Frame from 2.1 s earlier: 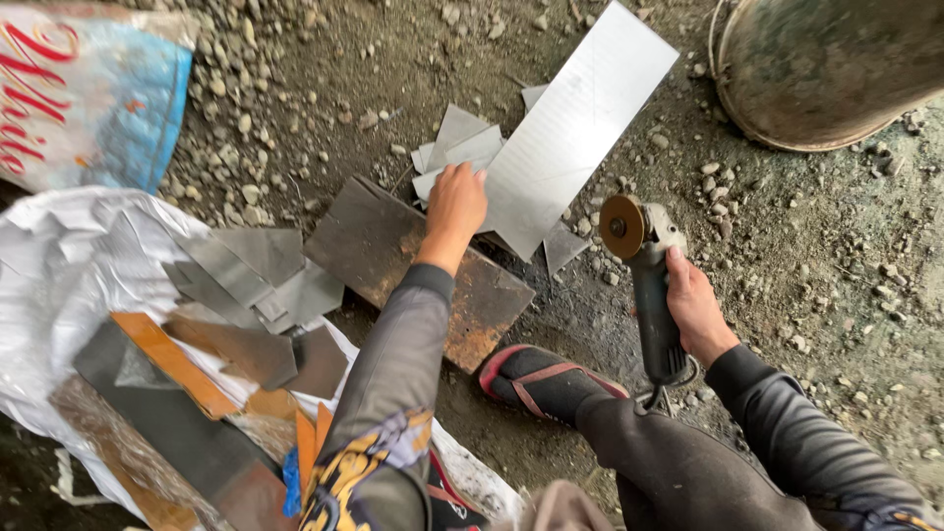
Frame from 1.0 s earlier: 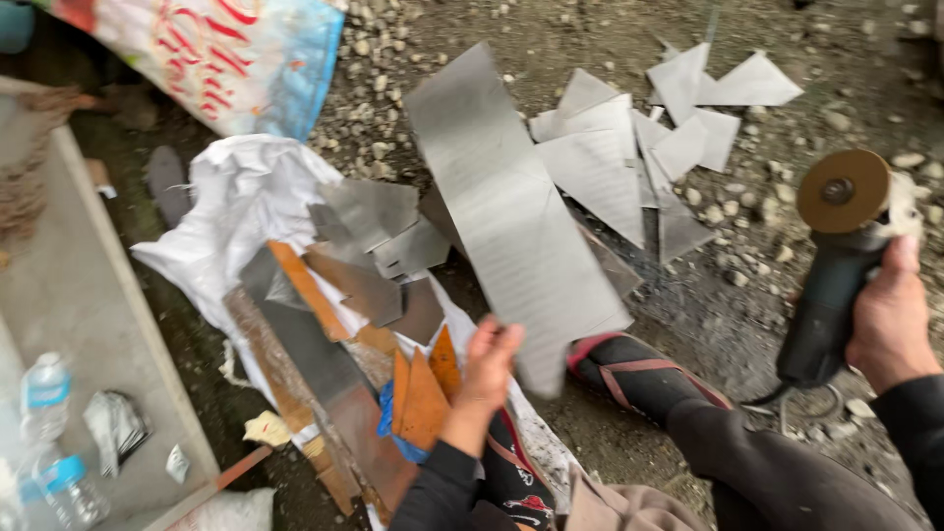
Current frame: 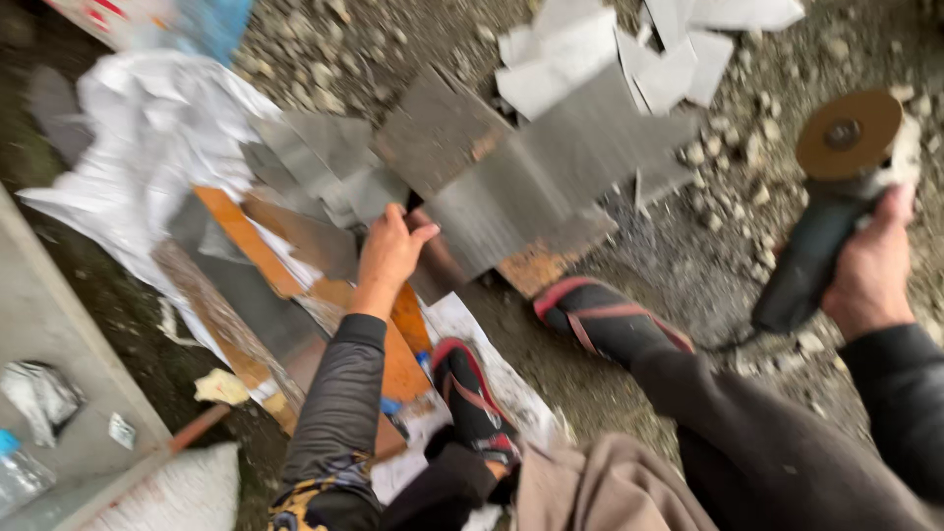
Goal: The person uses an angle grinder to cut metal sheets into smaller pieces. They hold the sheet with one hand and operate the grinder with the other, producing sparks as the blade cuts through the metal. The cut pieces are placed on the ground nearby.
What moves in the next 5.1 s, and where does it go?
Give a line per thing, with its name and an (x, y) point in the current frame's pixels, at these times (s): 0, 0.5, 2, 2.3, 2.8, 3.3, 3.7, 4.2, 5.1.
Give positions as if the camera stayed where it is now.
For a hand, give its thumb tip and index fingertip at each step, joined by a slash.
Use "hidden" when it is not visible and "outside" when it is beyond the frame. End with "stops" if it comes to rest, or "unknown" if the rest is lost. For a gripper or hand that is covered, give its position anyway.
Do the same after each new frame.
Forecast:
angle grinder: (829, 214) (766, 175) (693, 241) (680, 227) (667, 223) (670, 220) (672, 214) (673, 215) (672, 199)
long notched silver metal sheet: (549, 170) (490, 107) (510, 92) (517, 94) (525, 104) (534, 106) stops
left hand: (432, 221)/(397, 211) (473, 191)/(453, 213) (526, 217)/(485, 163) (528, 213)/(487, 161) (537, 212)/(493, 159) (540, 210)/(496, 158) (540, 209)/(496, 157) (531, 207)/(497, 158) (528, 208)/(497, 158)
right hand: (906, 189)/(841, 183) (833, 131)/(770, 134) (695, 213)/(701, 218) (672, 203)/(690, 203) (651, 204)/(673, 196) (653, 203)/(674, 192) (655, 196)/(682, 190) (656, 194)/(677, 181) (658, 175)/(679, 173)

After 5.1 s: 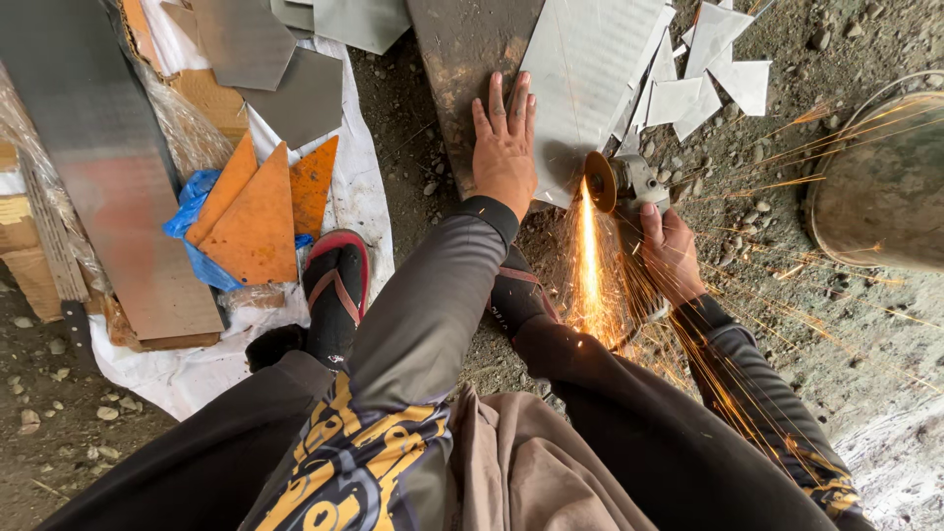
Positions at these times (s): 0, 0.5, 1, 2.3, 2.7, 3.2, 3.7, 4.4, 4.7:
angle grinder: (636, 230) (636, 225) (636, 217) (638, 208) (638, 208) (638, 204) (639, 198) stops
long notched silver metal sheet: (593, 69) (593, 65) (592, 65) (590, 56) stops
left hand: (525, 162)/(531, 93) (518, 146)/(530, 89) stops
right hand: (650, 205)/(644, 212) (649, 200)/(644, 210) (646, 191)/(648, 207) (650, 180)/(643, 192) (650, 179)/(643, 193) (647, 175)/(650, 193) (646, 169)/(643, 181) stops

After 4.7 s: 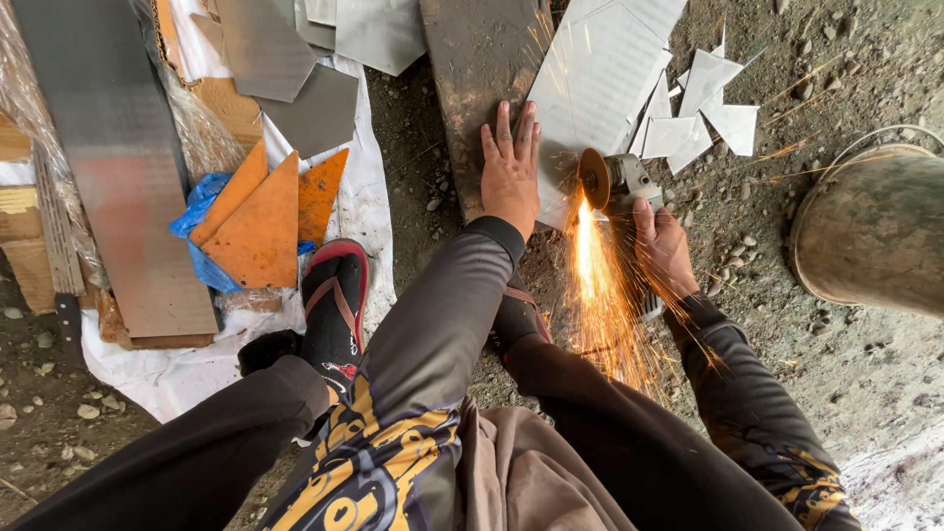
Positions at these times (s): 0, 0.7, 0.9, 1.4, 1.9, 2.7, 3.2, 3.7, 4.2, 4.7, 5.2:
angle grinder: (630, 227) (629, 223) (628, 221) (630, 219) (630, 213) (629, 210) (629, 204) (628, 198) stops
right hand: (642, 200)/(639, 218) (640, 197)/(636, 209) (639, 196)/(635, 205) (639, 191)/(638, 209) (638, 188)/(637, 208) (638, 183)/(642, 206) (639, 178)/(631, 186) (639, 170)/(637, 190) (641, 169)/(634, 185) (643, 168)/(640, 189) (643, 164)/(634, 177)

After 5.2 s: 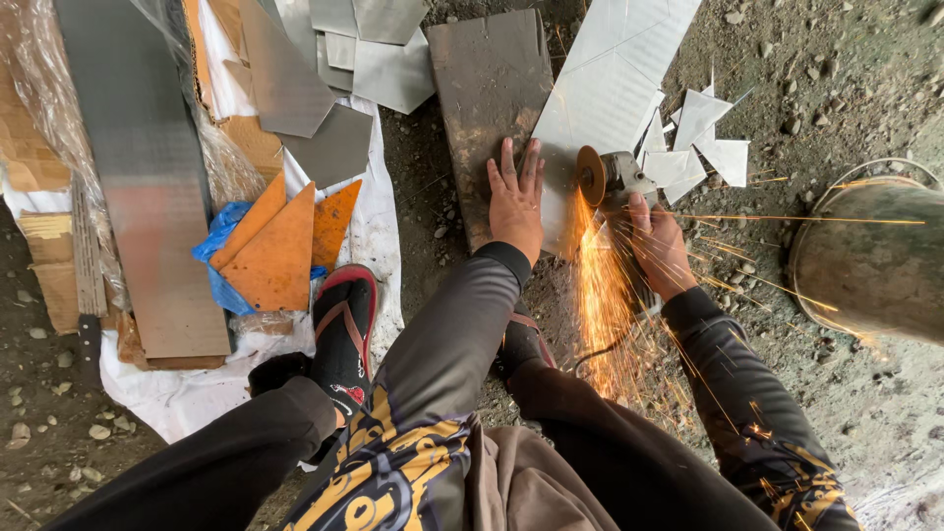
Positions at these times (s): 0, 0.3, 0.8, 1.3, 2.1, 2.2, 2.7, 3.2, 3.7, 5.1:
angle grinder: (627, 223) (628, 220) (630, 221) (630, 218) (629, 214) (630, 216) (630, 211) (630, 206) (630, 203) (630, 197)
right hand: (636, 197)/(629, 209) (636, 194)/(637, 216) (641, 197)/(633, 202) (638, 190)/(635, 207) (636, 191)/(635, 201) (638, 190)/(636, 202) (637, 186)/(636, 201) (636, 180)/(632, 192) (636, 178)/(639, 203) (637, 170)/(635, 189)

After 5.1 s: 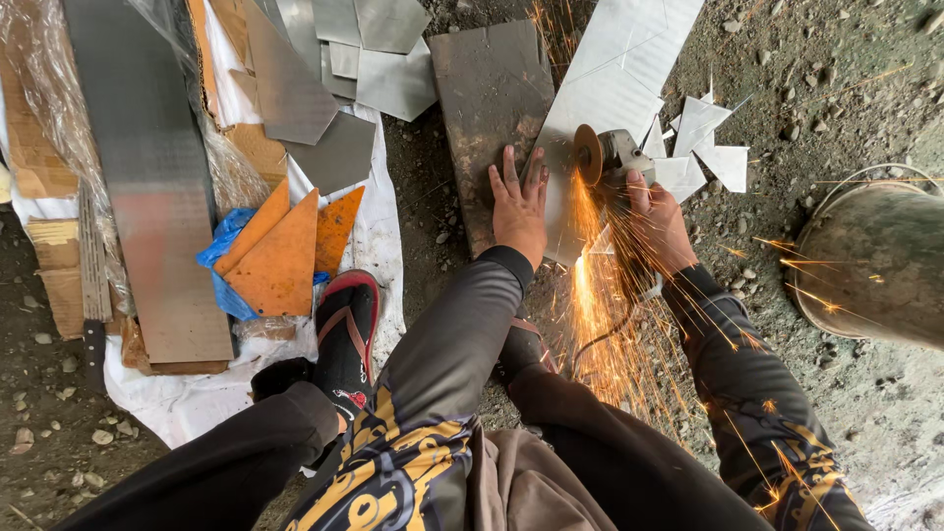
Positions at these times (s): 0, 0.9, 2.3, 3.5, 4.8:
angle grinder: (627, 201) (627, 195) (626, 184) stops
right hand: (633, 174)/(631, 192) (633, 169)/(639, 202) (633, 157)/(639, 194) stops

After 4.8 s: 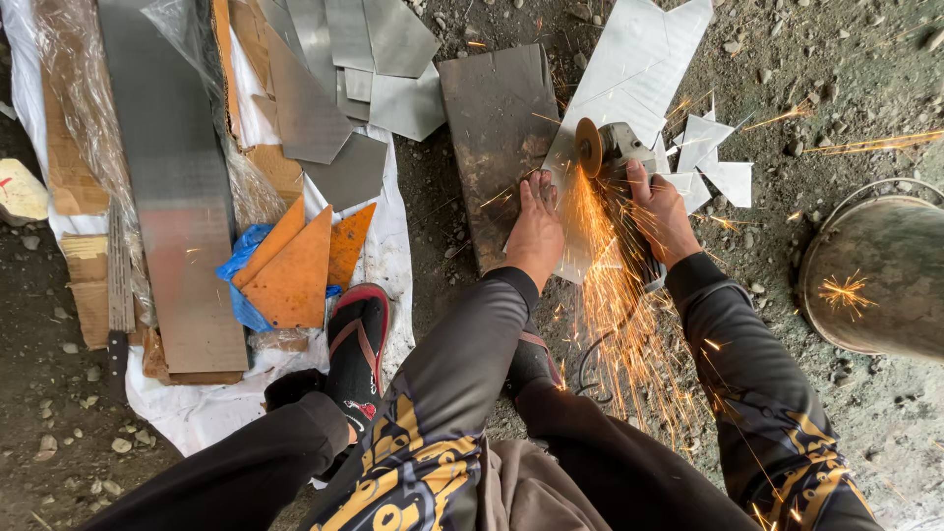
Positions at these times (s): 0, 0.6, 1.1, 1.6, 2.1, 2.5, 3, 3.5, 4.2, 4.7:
angle grinder: (628, 192) (627, 190) (627, 186) (627, 184) (626, 182) (625, 183) (626, 179) (625, 181) (618, 204) (615, 208)
long notched silver metal sheet: (608, 139) (607, 137) (607, 136) (608, 139) (607, 138) (606, 143) (607, 141) (605, 142) (600, 158) (600, 160)
left hand: (540, 228)/(552, 188) (523, 233)/(554, 186) (535, 232)/(555, 186) (536, 231)/(554, 187) (521, 239)/(553, 192) (524, 237)/(553, 189) (529, 238)/(557, 194) (542, 232)/(553, 193) (535, 245)/(546, 206) (535, 251)/(545, 210)
right hand: (634, 165)/(640, 199) (630, 160)/(640, 196) (630, 155)/(640, 193) (631, 152)/(640, 190) (630, 153)/(641, 187) (629, 151)/(638, 188) (632, 151)/(636, 179) (630, 147)/(638, 176) (625, 168)/(631, 204) (620, 174)/(630, 211)

